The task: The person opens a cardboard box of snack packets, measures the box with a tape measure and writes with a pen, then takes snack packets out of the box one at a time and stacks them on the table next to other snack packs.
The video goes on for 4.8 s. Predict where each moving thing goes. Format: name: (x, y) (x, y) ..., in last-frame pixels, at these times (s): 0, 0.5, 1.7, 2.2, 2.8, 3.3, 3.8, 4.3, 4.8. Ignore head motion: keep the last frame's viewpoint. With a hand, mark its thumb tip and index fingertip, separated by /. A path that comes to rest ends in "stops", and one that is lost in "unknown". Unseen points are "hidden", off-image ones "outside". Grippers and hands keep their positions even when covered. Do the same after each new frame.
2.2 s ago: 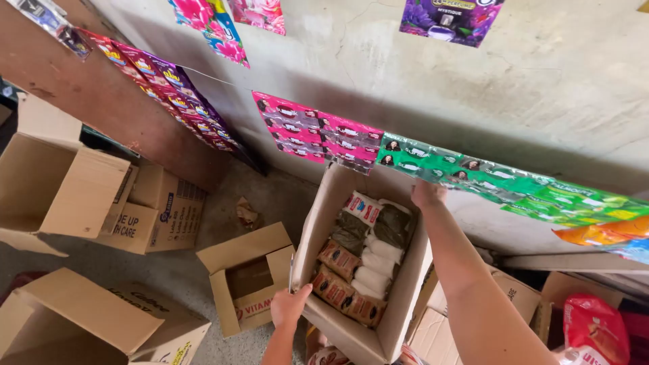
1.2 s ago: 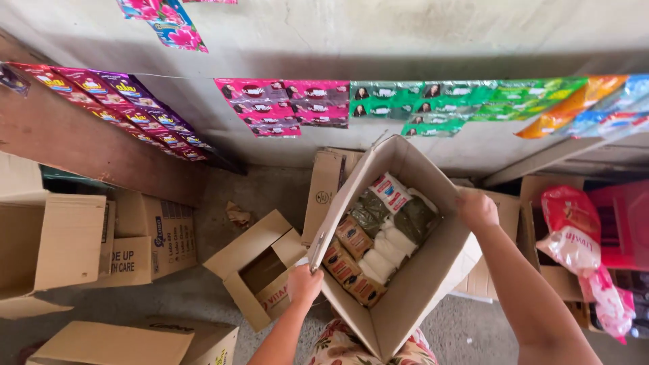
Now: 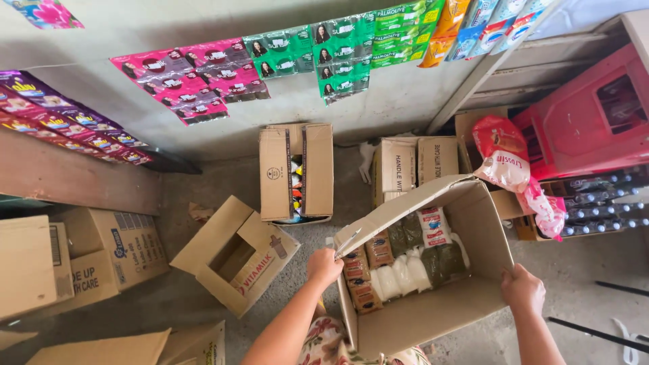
large cardboard box of bagged dry goods: (421, 264) (328, 274) (195, 302) (205, 286) (215, 269) (198, 235) stops
cardboard box of colourful snack packets: (296, 173) (296, 173) (296, 173) (307, 168) (305, 167) (319, 185) (341, 205) (334, 200) (325, 195)
clear ballpoint pen: hidden hidden (167, 364) (168, 355) (169, 342) (235, 289) (299, 233) (286, 220) (294, 206)
white paper tape strip: hidden hidden hidden hidden (334, 270) (316, 265) (333, 272) (312, 266) (281, 212)
left hand: (338, 260)/(334, 260) (281, 310)/(274, 316) (189, 364)/outside unknown
right hand: (503, 270)/(512, 274) (433, 231)/(444, 235) (235, 210)/(230, 207) (327, 208)/(330, 187) (323, 200)/(323, 180) (365, 211)/(371, 208) (383, 229)/(387, 212) (307, 233)/(306, 222) (341, 225)/(338, 203)

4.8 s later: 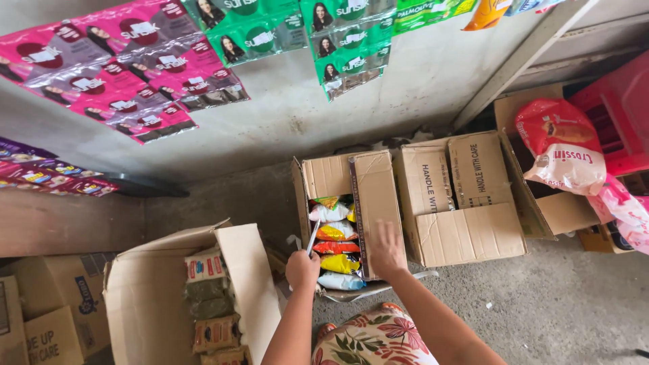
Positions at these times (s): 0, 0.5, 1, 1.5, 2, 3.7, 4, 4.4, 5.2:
cardboard box of colourful snack packets: (347, 223) (367, 223) (376, 265) (496, 342) outside outside outside outside outside
clear ballpoint pen: (312, 240) (324, 239) (308, 260) (349, 313) outside outside outside outside outside
white paper tape strip: (299, 248) (302, 242) (289, 252) (351, 299) outside outside outside outside outside
left hand: (315, 250)/(307, 256) (322, 251)/(316, 256) (302, 278)/(294, 285) (353, 338)/(330, 348) outside/(614, 291) outside outside outside outside
right hand: (370, 257)/(363, 231) (407, 232)/(408, 217) (452, 273)/(457, 268) outside outside unknown

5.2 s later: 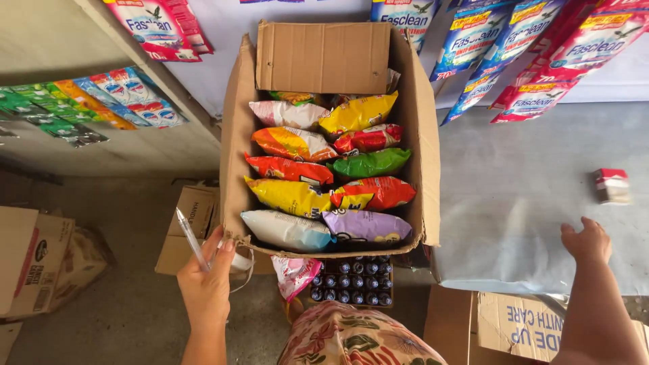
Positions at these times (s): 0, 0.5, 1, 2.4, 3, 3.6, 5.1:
clear ballpoint pen: (193, 240) (171, 229) (238, 247) (432, 193) (348, 50) (369, 73) (389, 263)
white paper tape strip: (241, 266) (228, 268) (232, 230) (219, 194) (206, 203) (218, 207) (133, 222)
left hand: (227, 245)/(219, 233) (204, 240)/(214, 223) (253, 269)/(285, 244) (232, 220)/(242, 195) (216, 226)/(217, 199) (234, 243)/(225, 202) (140, 247)/(116, 211)
right hand: (559, 223)/(577, 214) (495, 202)/(493, 193) (347, 260)/(336, 252) (402, 168)/(401, 154) (344, 44)/(342, 37) (353, 81)/(348, 58) (359, 238)/(360, 229)

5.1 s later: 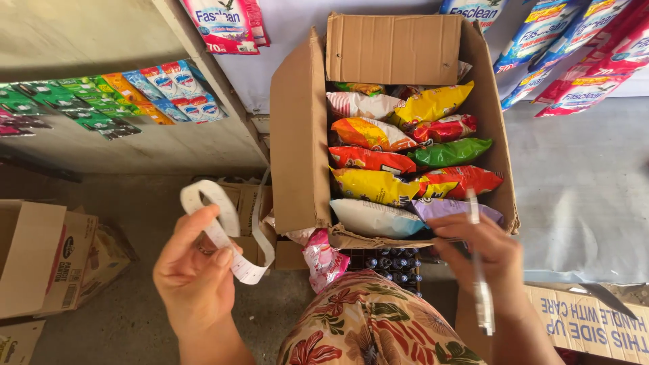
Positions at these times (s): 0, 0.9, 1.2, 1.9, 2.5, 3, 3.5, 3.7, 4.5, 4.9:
cardboard box of colourful snack packets: (398, 137) (397, 142) (396, 142) (383, 140) stops
clear ballpoint pen: (480, 264) (566, 261) (626, 276) (526, 295) (507, 252) (501, 167) (508, 164) (500, 167) (494, 175) (511, 169)
white paper tape strip: (223, 228) (279, 208) (290, 209) (456, 198) (453, 185) (440, 179) (437, 171) (435, 170) (434, 169) (438, 174)
left hand: (231, 253)/(208, 217) (286, 226)/(276, 186) (297, 226)/(288, 188) (468, 237)/(467, 184) (457, 279)/(473, 220) (450, 256)/(467, 218) (450, 249)/(466, 218) stops
right hand: (441, 239)/(445, 230) (535, 222)/(538, 228) (585, 216)/(623, 231) (492, 278)/(515, 270) (482, 236)/(496, 229) (471, 150)/(448, 157) (460, 184)/(459, 182) (455, 185)/(460, 185) (453, 187)/(458, 187) (460, 186)/(467, 187)

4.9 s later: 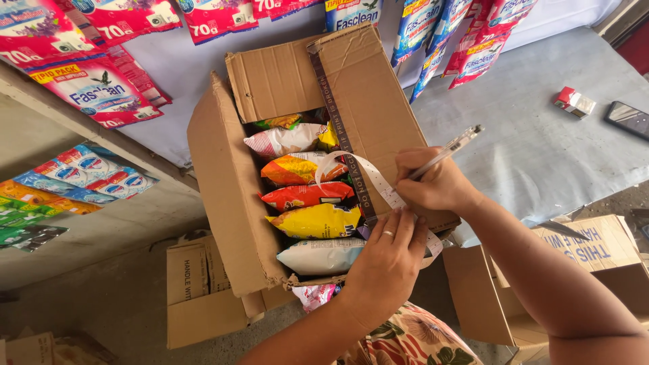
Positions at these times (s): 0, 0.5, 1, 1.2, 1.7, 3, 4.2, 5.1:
clear ballpoint pen: (440, 156) (439, 177) (442, 175) (443, 177) (446, 176) (452, 185) (461, 185) (467, 181)
right hand: (404, 186)/(410, 185) (405, 195)/(409, 194) (407, 194)/(414, 192) (408, 193)/(416, 192) (410, 196)/(417, 195) (414, 198)/(421, 200) (419, 199)/(427, 200) (423, 197)/(427, 198)

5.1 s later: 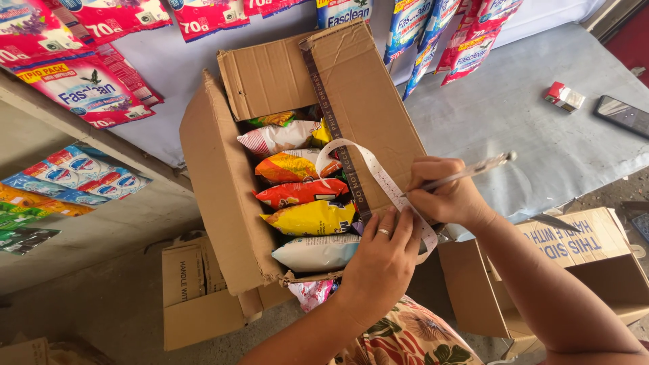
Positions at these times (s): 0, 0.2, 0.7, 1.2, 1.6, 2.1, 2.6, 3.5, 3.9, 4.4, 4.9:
clear ballpoint pen: (459, 174) (461, 169) (455, 176) (451, 184) (457, 179) (440, 157) (444, 167) (445, 178) stops
right hand: (416, 192)/(421, 192) (413, 190)/(419, 190) (414, 195)/(420, 195) (415, 196)/(424, 197) (416, 193)/(420, 193) (387, 176)/(396, 172) (406, 187)/(413, 186) (407, 185)/(413, 185) (413, 190)/(419, 191) stops

